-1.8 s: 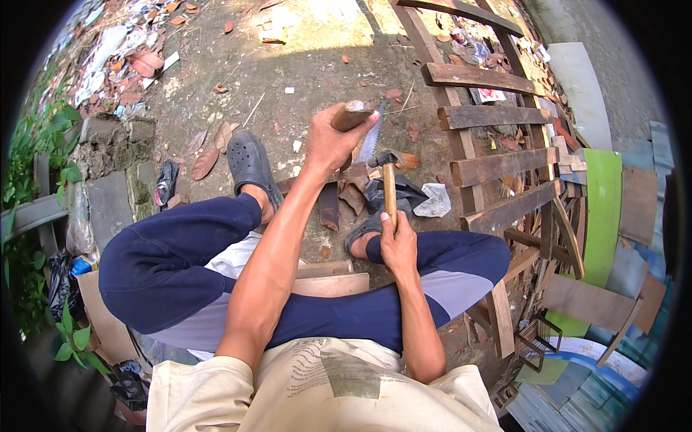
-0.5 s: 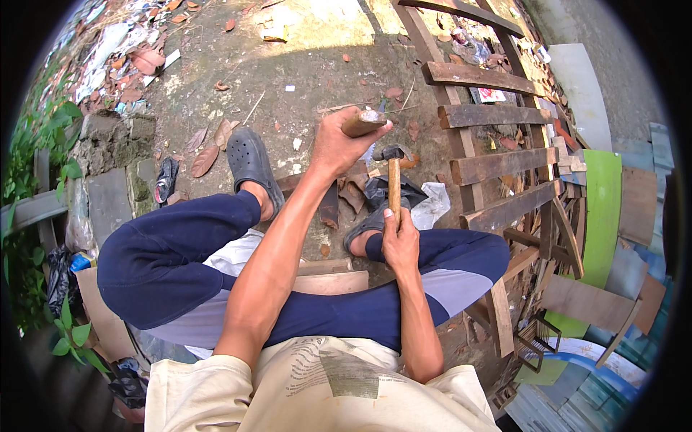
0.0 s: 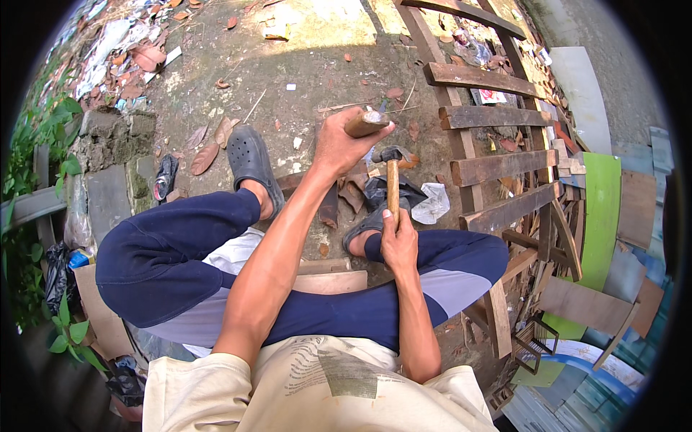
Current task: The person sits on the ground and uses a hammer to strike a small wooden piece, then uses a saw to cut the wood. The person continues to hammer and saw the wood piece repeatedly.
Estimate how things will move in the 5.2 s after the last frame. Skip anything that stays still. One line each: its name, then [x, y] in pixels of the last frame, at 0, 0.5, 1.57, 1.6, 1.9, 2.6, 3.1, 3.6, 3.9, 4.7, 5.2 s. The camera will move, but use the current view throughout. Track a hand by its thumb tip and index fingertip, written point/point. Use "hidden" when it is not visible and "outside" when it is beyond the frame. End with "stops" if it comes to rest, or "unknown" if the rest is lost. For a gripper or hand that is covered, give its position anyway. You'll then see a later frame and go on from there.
claw hammer with wooden handle: [393, 185] [426, 172] [409, 183] [409, 184] [407, 179] [406, 177] [404, 176] [402, 177] [407, 174] [450, 155] [410, 162]
brown wooden stick: [363, 127] [358, 132] [329, 113] [328, 114] [330, 109] [339, 122] [343, 118] [339, 124] [340, 124] [361, 141] [355, 143]
left hand: [392, 129]/[374, 131] [384, 134]/[368, 134] [340, 89]/[345, 113] [342, 90]/[346, 114] [348, 103]/[358, 119] [371, 122]/[356, 138] [381, 114]/[365, 133] [377, 118]/[362, 138] [378, 120]/[363, 139] [392, 141]/[380, 148] [388, 144]/[374, 151]
right hand: [387, 210]/[390, 218] [411, 207]/[413, 206] [402, 205]/[399, 210] [401, 205]/[399, 211] [401, 200]/[398, 208] [398, 198]/[396, 209] [396, 200]/[394, 208] [396, 199]/[393, 207] [400, 198]/[397, 207] [419, 204]/[436, 183] [413, 213]/[424, 198]

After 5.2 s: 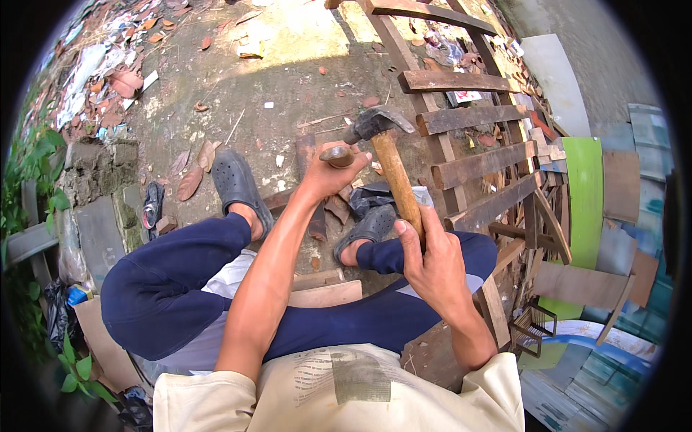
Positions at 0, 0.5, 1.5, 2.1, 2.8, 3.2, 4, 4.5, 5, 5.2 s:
claw hammer with wooden handle: [396, 178] [404, 187] [402, 192] [388, 206] [380, 206] [383, 203] [399, 187] [403, 166] [397, 170] [389, 164]
brown wooden stick: [338, 159] [344, 160] [305, 154] [306, 136] [318, 157] [319, 140] [341, 147] [339, 150] [345, 151] [338, 149]
left hand: [371, 157]/[358, 165] [372, 155]/[360, 165] [331, 140]/[325, 152] [339, 120]/[325, 128] [338, 172]/[340, 148] [342, 146]/[330, 143] [366, 152]/[355, 155] [357, 159]/[351, 159] stops
right hand: [402, 227]/[411, 211] [396, 234]/[405, 214] [394, 230]/[400, 219] [382, 233]/[384, 232] [376, 229]/[375, 234] [378, 225]/[376, 231] [390, 218]/[387, 217] [396, 218]/[402, 200] [399, 223]/[409, 199] [392, 218]/[401, 194]

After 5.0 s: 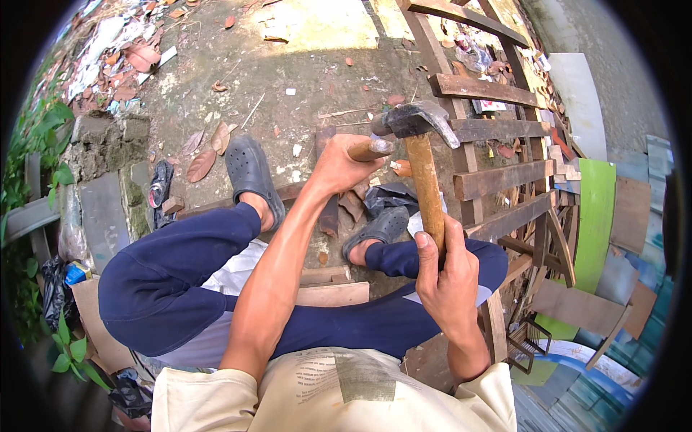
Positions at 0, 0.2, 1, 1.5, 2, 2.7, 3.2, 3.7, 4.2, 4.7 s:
claw hammer with wooden handle: [425, 180] [418, 174] [405, 173] [400, 184] [408, 178] [423, 184] [446, 172] [456, 189] [435, 185] [434, 192]
brown wooden stick: [368, 150] [360, 147] [343, 145] [339, 154] [324, 141] [382, 130] [413, 191] [426, 211] [410, 215] [411, 219]
long dark wooden plank: [287, 192] [287, 192] [287, 192] [287, 192] [287, 192] [287, 192] [287, 192] [278, 195] [283, 208] [287, 207]
left hand: [380, 161]/[375, 159] [378, 158]/[373, 156] [363, 155]/[354, 153] [359, 164]/[351, 162] [350, 140]/[340, 148] [412, 137]/[393, 141] [435, 208]/[396, 182] [320, 162]/[302, 154] [323, 211]/[306, 187] [341, 192]/[337, 182]
right hand: [421, 236]/[434, 211] [415, 231]/[427, 206] [399, 229]/[414, 203] [387, 237]/[404, 214] [404, 222]/[414, 207] [397, 206]/[402, 203] [395, 201]/[413, 187] [407, 218]/[425, 203] [395, 222]/[410, 207] [399, 225]/[413, 212]

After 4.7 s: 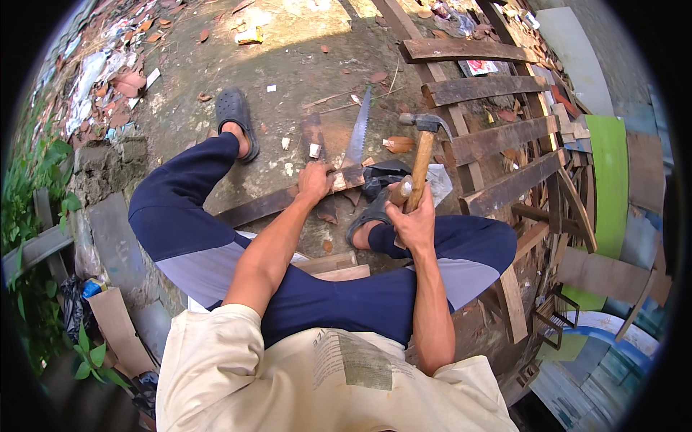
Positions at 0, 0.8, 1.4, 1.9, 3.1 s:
claw hammer with wooden handle: [422, 162] [421, 158] [424, 156] [429, 157] [457, 163]
brown wooden stick: [401, 193] [400, 192] [403, 189] [405, 190] [421, 193]
long dark wooden plank: [283, 199] [285, 202] [293, 184] [281, 185] [267, 180]
left hand: [337, 178]/[332, 169] [316, 208]/[306, 186] [306, 191]/[312, 175] [301, 183]/[307, 171] [304, 182]/[296, 169]
right hand: [389, 201]/[402, 186] [386, 202]/[401, 184] [386, 200]/[400, 182] [390, 200]/[404, 182] [403, 205]/[423, 180]

